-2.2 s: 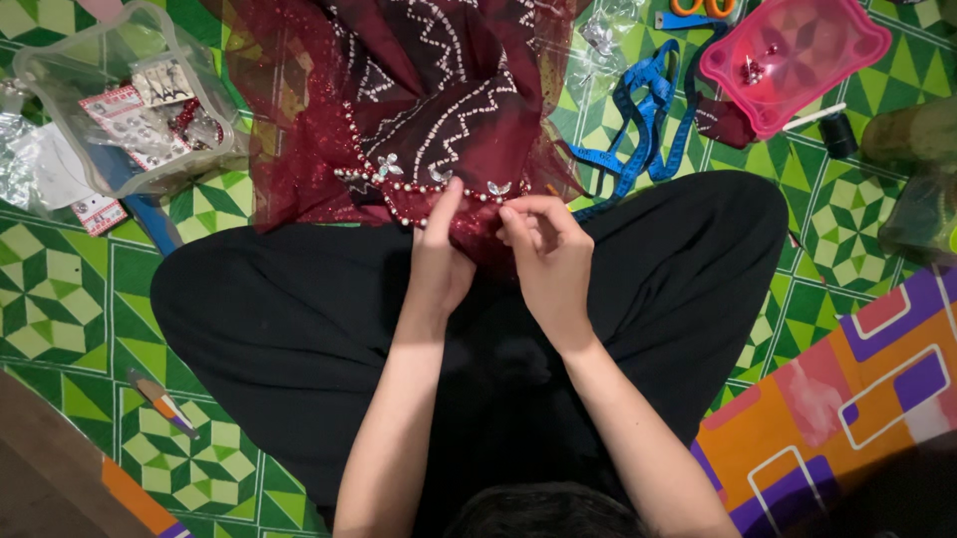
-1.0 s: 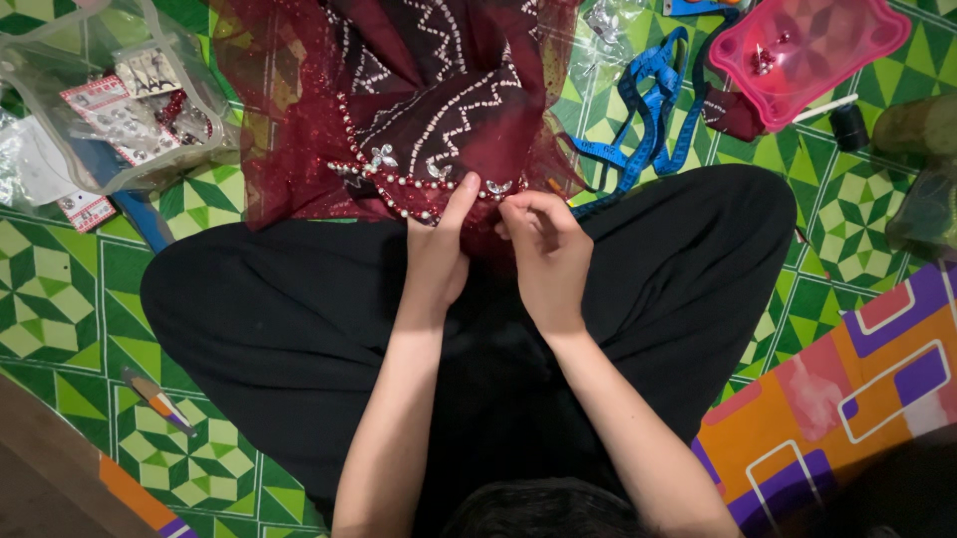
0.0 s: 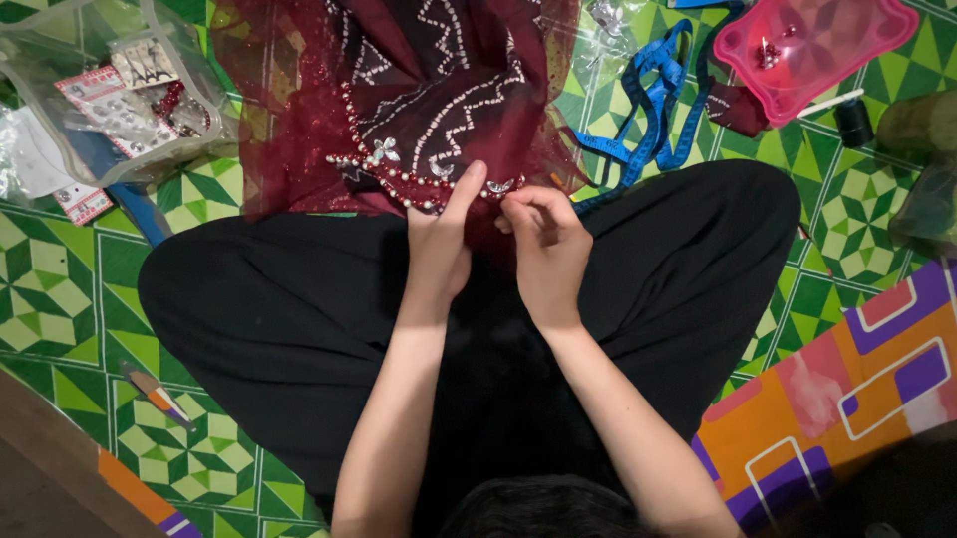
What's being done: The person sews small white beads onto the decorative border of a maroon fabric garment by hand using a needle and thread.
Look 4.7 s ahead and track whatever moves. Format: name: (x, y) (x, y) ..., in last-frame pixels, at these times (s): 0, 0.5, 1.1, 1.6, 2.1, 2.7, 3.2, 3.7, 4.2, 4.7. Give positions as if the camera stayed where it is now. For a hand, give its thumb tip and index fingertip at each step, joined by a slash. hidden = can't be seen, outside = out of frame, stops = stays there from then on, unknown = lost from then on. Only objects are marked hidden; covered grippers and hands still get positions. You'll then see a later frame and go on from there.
maroon beaded garment: (414, 108) (416, 110) (416, 112) (415, 113) (414, 111) (411, 108) (401, 61) (374, 4) (369, 8) (377, 32)
sewing needle with thread: (502, 196) (504, 196) (507, 198) (507, 197) (507, 197) (501, 195) (473, 175) (431, 108) (427, 99) (457, 83)
left hand: (476, 174)/(458, 147) (482, 175)/(465, 155) (485, 176)/(468, 156) (485, 177)/(468, 157) (484, 177)/(463, 155) (478, 173)/(464, 154) (443, 129)/(437, 108) (409, 69)/(415, 58) (408, 69)/(416, 60) (426, 75)/(429, 74)
right hand: (511, 204)/(511, 199) (512, 202)/(514, 198) (515, 203)/(516, 199) (515, 202)/(516, 197) (514, 202)/(512, 199) (510, 202)/(511, 192) (481, 176)/(492, 167) (442, 109)/(446, 108) (434, 105)/(437, 99) (471, 68)/(470, 63)

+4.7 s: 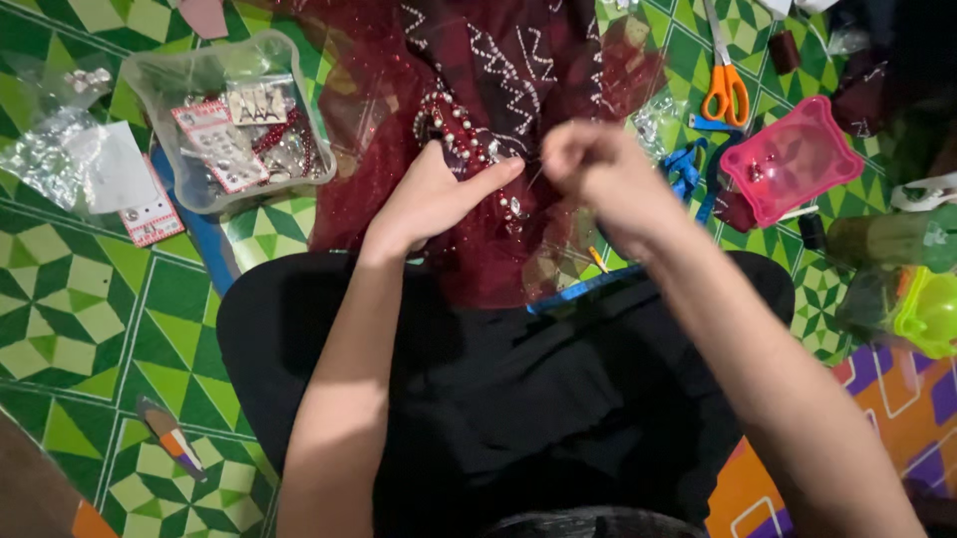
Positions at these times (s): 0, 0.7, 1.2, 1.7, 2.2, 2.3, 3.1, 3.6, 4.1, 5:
maroon beaded garment: (476, 123) (471, 138) (473, 141) (472, 149) (474, 152) (475, 151) (472, 154) (470, 155) (469, 160) (468, 163)
sewing needle with thread: (535, 175) hidden hidden hidden hidden hidden (527, 200) stops
left hand: (515, 166)/(509, 163) (510, 155)/(510, 145) (514, 184)/(506, 159) (518, 187)/(511, 170) (521, 190)/(508, 183) (517, 185)/(510, 180) (507, 167)/(499, 177) (509, 166)/(500, 174) (504, 172)/(500, 177) (500, 168)/(498, 174)
right hand: (549, 164)/(552, 162) (636, 116)/(627, 92) (638, 111)/(636, 93) (645, 102)/(643, 81) (654, 77)/(629, 66) (652, 91)/(631, 67) (537, 205)/(538, 190) (544, 188)/(544, 182) (535, 191)/(540, 191) (527, 188)/(533, 183)

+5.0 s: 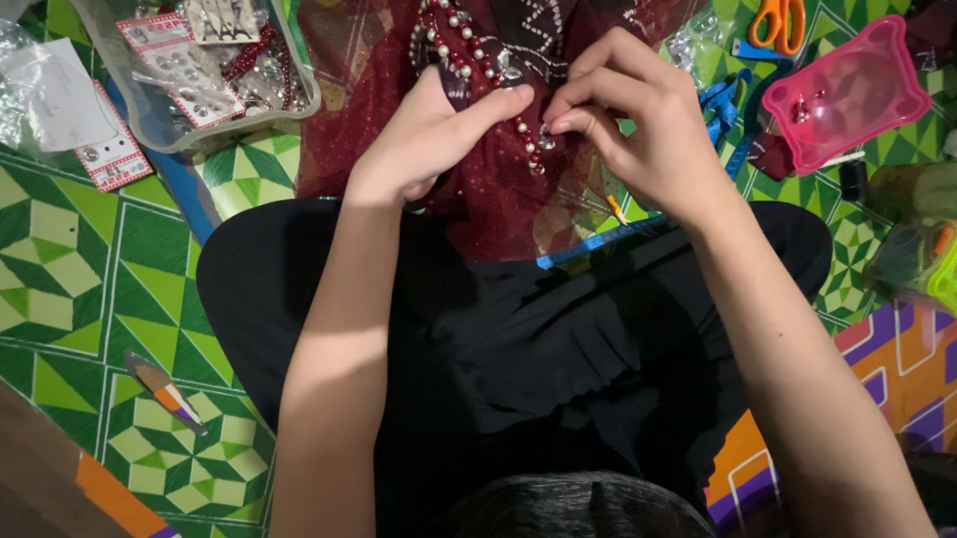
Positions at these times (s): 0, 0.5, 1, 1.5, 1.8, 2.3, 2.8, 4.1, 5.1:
sewing needle with thread: (547, 127) (553, 128) (549, 124) (545, 129) (548, 129) (544, 135) (541, 138) (548, 114) (552, 104)
left hand: (521, 92)/(517, 100) (524, 90)/(522, 92) (519, 97)/(520, 98) (521, 94)/(520, 95) (520, 95)/(514, 101) (520, 94)/(527, 86) (525, 97)/(530, 83) (540, 146)/(532, 100) (540, 135)/(530, 95)
right hand: (552, 119)/(560, 114) (565, 114)/(563, 115) (561, 117)/(562, 115) (568, 123)/(564, 121) (565, 123)/(568, 119) (559, 133)/(560, 127) (562, 134)/(552, 131) (576, 100)/(570, 102) (570, 94)/(574, 98)

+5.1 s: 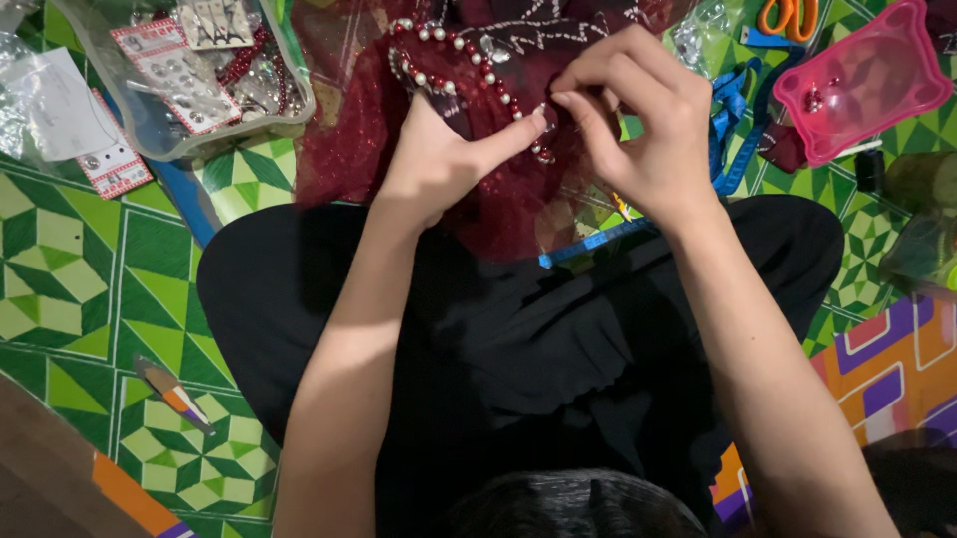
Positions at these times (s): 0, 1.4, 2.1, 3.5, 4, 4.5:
maroon beaded garment: (486, 87) (484, 42) (470, 57) (471, 73) stops
sewing needle with thread: (550, 99) (502, 101) (504, 107) (502, 114) (500, 123) (501, 126)
left hand: (538, 130)/(529, 91) (489, 137)/(475, 106) (479, 127)/(472, 105) (486, 127)/(479, 101) (492, 131)/(488, 106) (484, 130)/(480, 99)
right hand: (568, 88)/(571, 91) (510, 96)/(515, 93) (515, 99)/(518, 94) (518, 115)/(513, 101) stops

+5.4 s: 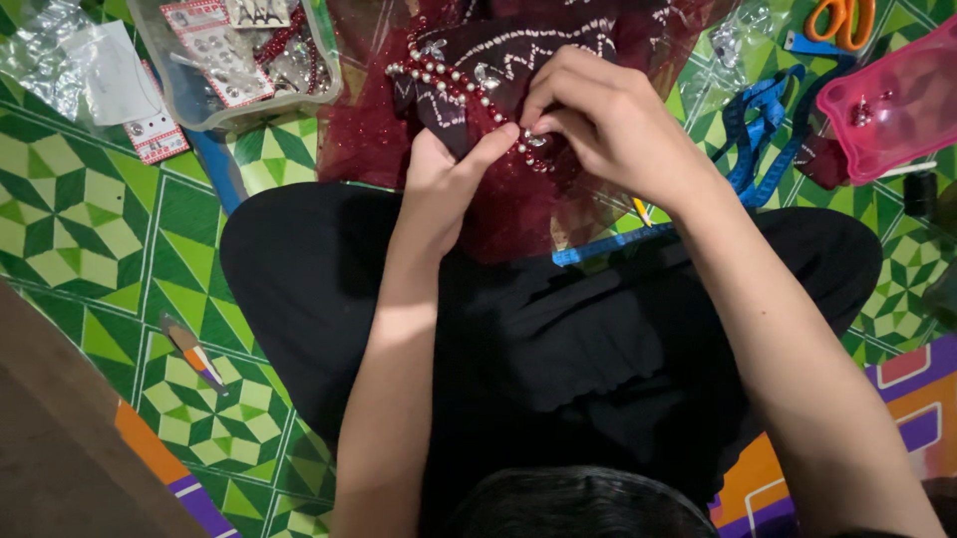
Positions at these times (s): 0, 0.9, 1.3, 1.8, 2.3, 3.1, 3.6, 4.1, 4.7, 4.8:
sewing needle with thread: (526, 130) (529, 130) (528, 133) (529, 133) (530, 135) (536, 144) (533, 130) (532, 126) (540, 125) (542, 119)
left hand: (509, 130)/(509, 111) (513, 132)/(510, 114) (513, 133)/(509, 113) (517, 137)/(508, 114) (517, 139)/(508, 116) (524, 141)/(505, 117) (517, 135)/(505, 113) (528, 143)/(515, 110) stops
right hand: (539, 121)/(536, 111) (547, 121)/(538, 112) (540, 130)/(536, 121) (542, 133)/(537, 121) (545, 136)/(535, 120) (558, 138)/(542, 134) (544, 128)/(539, 121) (546, 128)/(543, 111) (549, 119)/(555, 114) (551, 109)/(556, 110)

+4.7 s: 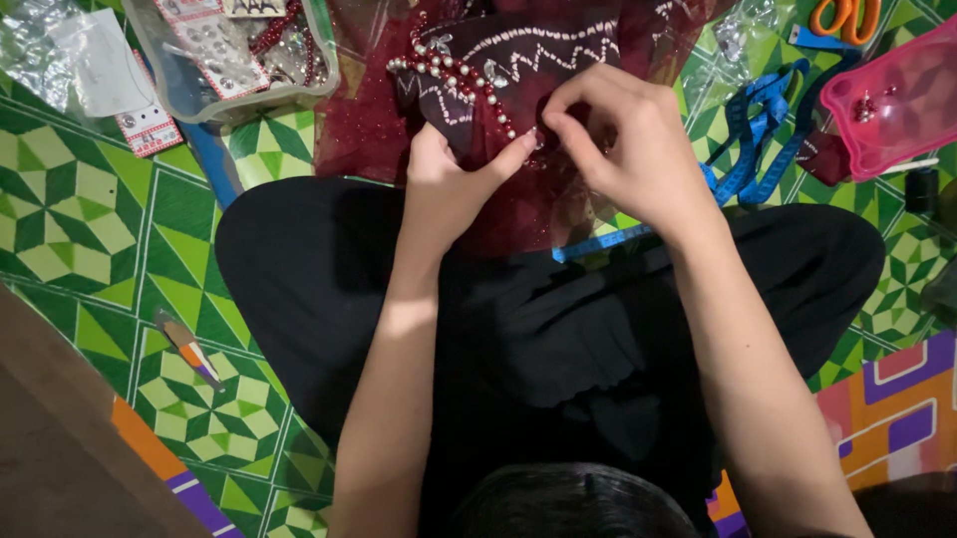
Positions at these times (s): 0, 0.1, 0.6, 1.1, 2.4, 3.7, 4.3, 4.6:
sewing needle with thread: (543, 121) (545, 115) (535, 125) (571, 85) (540, 131) (464, 319) (473, 358) (503, 379)
left hand: (531, 145)/(515, 109) (527, 144)/(511, 108) (522, 138)/(504, 105) (517, 143)/(509, 110) (523, 152)/(515, 110) (513, 129)/(496, 115) (512, 137)/(503, 129) (512, 140)/(506, 131)
right hand: (553, 116)/(559, 110) (555, 105)/(559, 107) (546, 118)/(557, 112) (586, 96)/(585, 78) (557, 109)/(570, 86) (494, 298)/(477, 310) (499, 328)/(489, 340) (530, 341)/(543, 345)

